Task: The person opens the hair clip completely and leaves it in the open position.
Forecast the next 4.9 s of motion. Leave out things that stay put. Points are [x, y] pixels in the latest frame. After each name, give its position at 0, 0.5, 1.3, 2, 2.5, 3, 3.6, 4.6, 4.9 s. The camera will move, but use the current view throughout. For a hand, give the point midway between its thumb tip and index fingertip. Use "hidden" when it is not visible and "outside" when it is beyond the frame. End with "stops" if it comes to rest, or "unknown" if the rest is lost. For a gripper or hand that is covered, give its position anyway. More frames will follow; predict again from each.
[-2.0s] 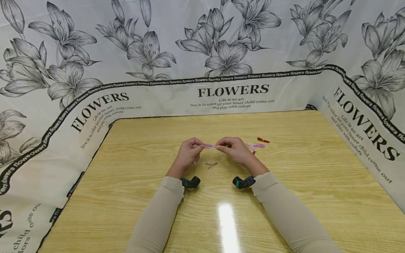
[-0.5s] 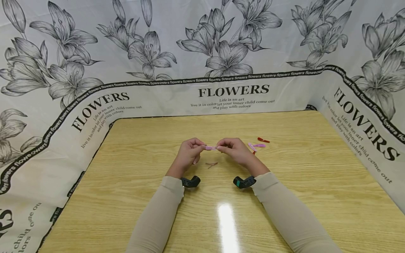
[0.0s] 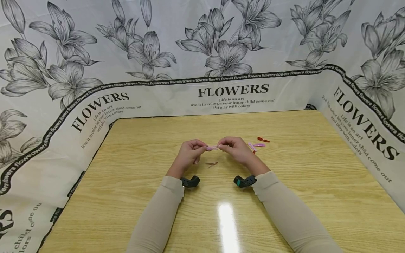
pink snap hair clip: [212, 148] [213, 148] [212, 150] [211, 153] [211, 155] stops
left hand: [214, 147] [214, 150] [213, 150] [213, 153] [212, 154] stops
right hand: [224, 146] [224, 146] [223, 147] [222, 151] [222, 153] [222, 155] stops

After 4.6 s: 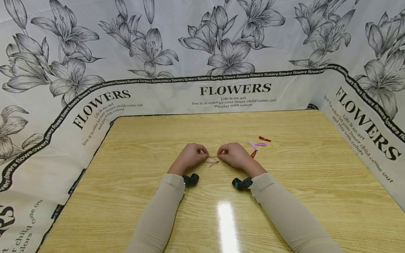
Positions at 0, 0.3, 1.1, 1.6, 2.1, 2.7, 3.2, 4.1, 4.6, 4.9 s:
left hand: [214, 155] [215, 155] [216, 153] [221, 152] [229, 154] [235, 154] [243, 151] [250, 145] [254, 144] [255, 145]
right hand: [224, 155] [224, 156] [224, 155] [229, 152] [240, 149] [249, 147] [255, 146] [263, 148] stops

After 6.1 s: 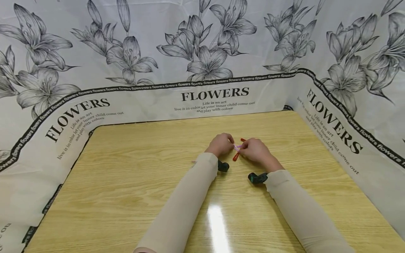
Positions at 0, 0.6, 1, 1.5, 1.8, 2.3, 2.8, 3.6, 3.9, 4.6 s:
pink snap hair clip: [237, 148] [237, 147] [237, 148] [235, 143] [231, 142] [225, 141] [218, 141] [207, 144] [204, 145] [199, 147]
left hand: [239, 145] [238, 146] [238, 146] [236, 143] [233, 142] [226, 141] [220, 142] [209, 144] [206, 145] [201, 147]
right hand: [246, 152] [247, 152] [247, 150] [245, 146] [243, 144] [236, 142] [229, 142] [218, 144] [215, 145] [210, 147]

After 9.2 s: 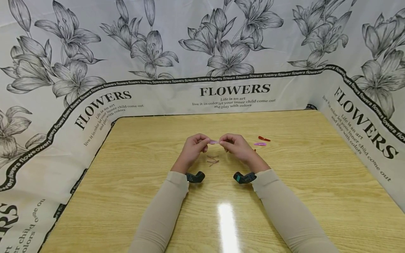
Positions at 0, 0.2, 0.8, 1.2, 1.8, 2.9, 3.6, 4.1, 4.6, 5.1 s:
pink snap hair clip: [214, 142] [214, 142] [214, 143] [214, 143] [216, 143] [215, 149] stops
left hand: [216, 140] [217, 140] [217, 141] [217, 141] [218, 142] [218, 148] [217, 151] stops

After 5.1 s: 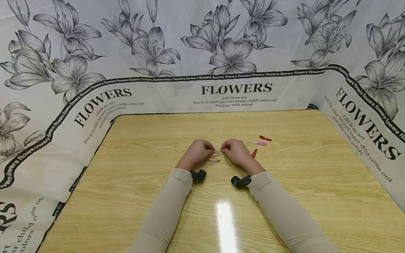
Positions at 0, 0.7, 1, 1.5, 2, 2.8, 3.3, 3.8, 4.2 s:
left hand: [220, 151] [221, 151] [220, 150] [221, 149] [226, 149] [238, 151] [244, 153] [250, 156] [252, 157]
right hand: [227, 150] [227, 150] [227, 150] [228, 148] [232, 145] [245, 140] [251, 142] [256, 144] [259, 146]

